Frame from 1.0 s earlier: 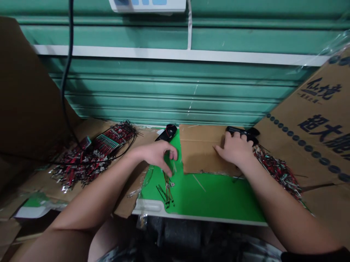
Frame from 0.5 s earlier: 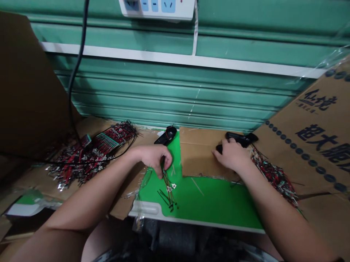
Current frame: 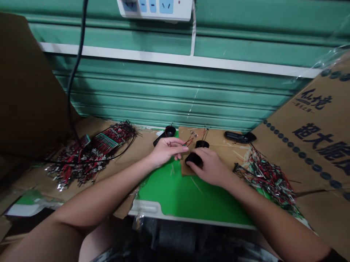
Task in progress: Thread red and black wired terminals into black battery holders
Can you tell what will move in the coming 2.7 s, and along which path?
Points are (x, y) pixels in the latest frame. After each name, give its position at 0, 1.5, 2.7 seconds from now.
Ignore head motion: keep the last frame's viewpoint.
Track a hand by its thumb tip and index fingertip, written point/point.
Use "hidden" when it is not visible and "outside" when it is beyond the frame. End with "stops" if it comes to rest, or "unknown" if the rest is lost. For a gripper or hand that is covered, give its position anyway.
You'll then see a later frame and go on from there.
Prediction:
red and black wired terminals with small green board: (183, 144) (195, 148) (197, 151)
left hand: (189, 150)/(185, 146) (191, 157)/(189, 157) (190, 160)/(186, 161)
right hand: (190, 162)/(189, 154) (195, 152)/(195, 157) (192, 157)/(195, 160)

